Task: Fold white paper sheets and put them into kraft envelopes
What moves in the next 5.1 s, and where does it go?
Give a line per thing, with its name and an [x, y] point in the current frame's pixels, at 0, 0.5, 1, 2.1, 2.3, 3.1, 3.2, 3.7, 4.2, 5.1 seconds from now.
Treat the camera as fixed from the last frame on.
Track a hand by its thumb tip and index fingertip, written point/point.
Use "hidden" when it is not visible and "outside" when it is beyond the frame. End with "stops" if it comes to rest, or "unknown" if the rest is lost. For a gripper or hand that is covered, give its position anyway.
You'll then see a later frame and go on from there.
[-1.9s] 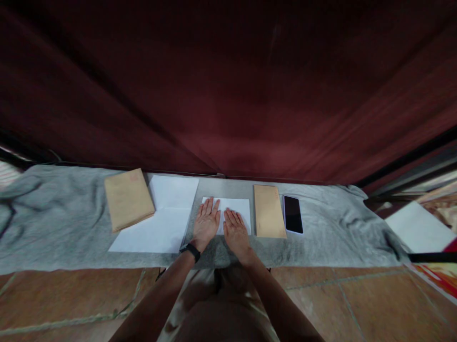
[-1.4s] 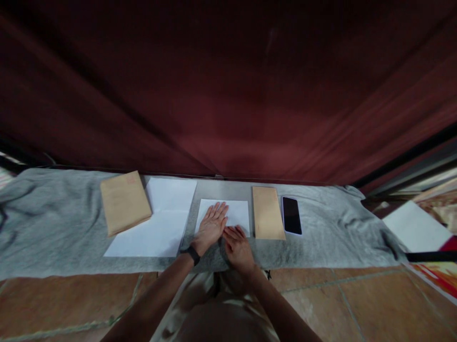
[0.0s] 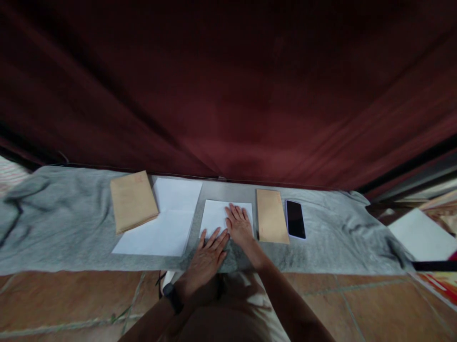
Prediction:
left hand: [224, 252]/[230, 238] [224, 221]/[226, 208] [224, 220]/[225, 207] [224, 220]/[224, 207] [221, 222]/[217, 207] [233, 218]/[233, 206] [232, 218]/[232, 206] [225, 219]/[224, 206] [222, 224]/[219, 211] [227, 248]/[230, 235]
right hand: [227, 220]/[226, 209] [229, 220]/[227, 208] [235, 217]/[241, 206] [233, 226]/[234, 213] [234, 228]/[239, 214] [236, 231]/[241, 217] [236, 231]/[241, 217] [236, 231]/[242, 216] [238, 237]/[245, 222] [228, 229]/[226, 220]

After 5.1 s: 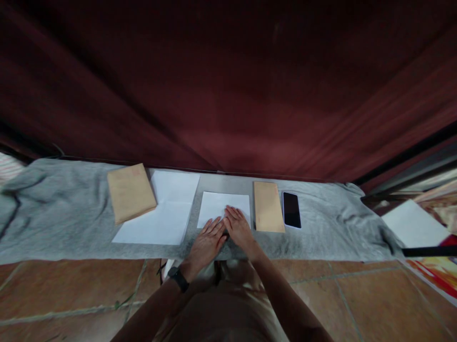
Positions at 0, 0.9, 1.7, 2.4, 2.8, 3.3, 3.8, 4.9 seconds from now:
left hand: [224, 237]/[227, 225] [220, 240]/[228, 228] [224, 207]/[223, 196] [217, 215]/[213, 202] [226, 242]/[229, 226] stops
right hand: [225, 219]/[223, 211] [229, 228]/[226, 216] [229, 239]/[228, 224] [232, 246]/[241, 229] [235, 249]/[245, 231] [227, 247]/[235, 228] [230, 234]/[228, 220] [229, 204]/[235, 194]

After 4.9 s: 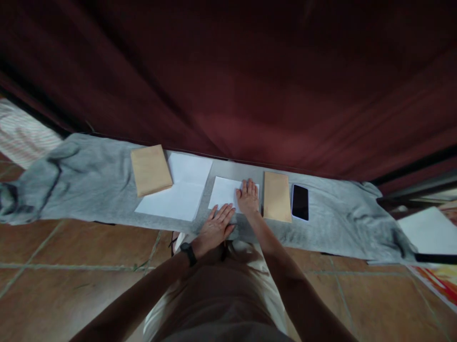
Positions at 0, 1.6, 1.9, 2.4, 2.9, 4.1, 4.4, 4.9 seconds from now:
folded white paper sheet: [233, 196] hidden [233, 181] [241, 205] [238, 207] [235, 204] stops
right hand: [239, 191]/[245, 182] [241, 227]/[252, 214] [245, 225]/[251, 210] [252, 231]/[257, 214] [252, 238]/[240, 220] [249, 215]/[247, 219] [249, 212]/[248, 214] [249, 208]/[250, 210]

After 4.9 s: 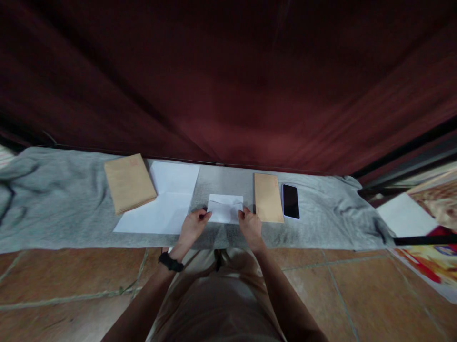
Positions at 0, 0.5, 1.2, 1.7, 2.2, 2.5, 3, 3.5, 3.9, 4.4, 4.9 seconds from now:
left hand: [210, 214]/[208, 222] [210, 208]/[208, 213] [210, 205]/[207, 210] [210, 205]/[208, 209] [210, 206]/[206, 207] [221, 207]/[221, 199] [222, 213]/[224, 199] [219, 211]/[216, 198] [213, 212]/[209, 199] [225, 222]/[224, 207] [217, 222]/[221, 211]
right hand: [241, 213]/[242, 214] [241, 209]/[245, 209] [240, 206]/[245, 202] [226, 214]/[227, 203] [226, 215]/[232, 202] [227, 215]/[232, 202] [227, 208]/[227, 199] [227, 210]/[235, 198] [230, 210]/[240, 199] [231, 211]/[241, 199] [238, 212]/[241, 200]

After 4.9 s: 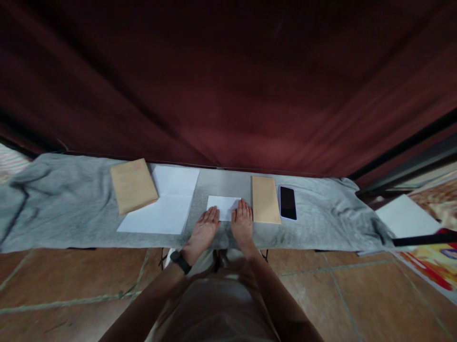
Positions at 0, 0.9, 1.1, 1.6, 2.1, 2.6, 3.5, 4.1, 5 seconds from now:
folded white paper sheet: [224, 208] [216, 189] [215, 200] [221, 204] [220, 210] [220, 207] [223, 210] [222, 206] [226, 207]
left hand: [216, 223]/[220, 212] [214, 203]/[216, 202] [220, 213]/[219, 211] [206, 209]/[199, 203] [207, 219]/[206, 210] [215, 216]/[215, 206] [219, 218]/[216, 204] [219, 220]/[219, 207] [223, 216]/[223, 203]
right hand: [236, 213]/[239, 202] [244, 211]/[244, 201] [234, 211]/[234, 202] [236, 211]/[240, 200] [233, 212]/[235, 199] [222, 219]/[223, 206] [234, 221]/[236, 208] [223, 216]/[223, 205] [230, 217]/[233, 205]

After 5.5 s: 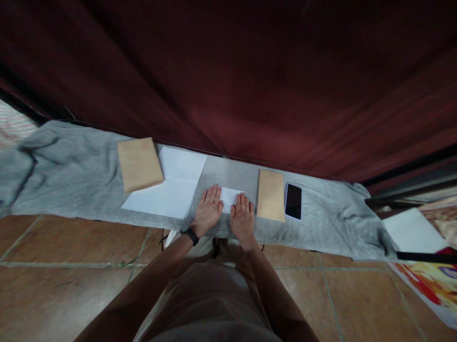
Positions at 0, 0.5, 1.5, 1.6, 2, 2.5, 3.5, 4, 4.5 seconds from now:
left hand: [221, 203]/[220, 189] [220, 203]/[219, 189] [215, 205]/[212, 191] stops
right hand: [234, 208]/[238, 196] [228, 206]/[228, 196] [240, 211]/[242, 199] [240, 211]/[242, 199] [233, 201]/[234, 190] [226, 202]/[228, 191] [236, 195]/[236, 188] [239, 196]/[235, 196] [238, 202]/[237, 203]

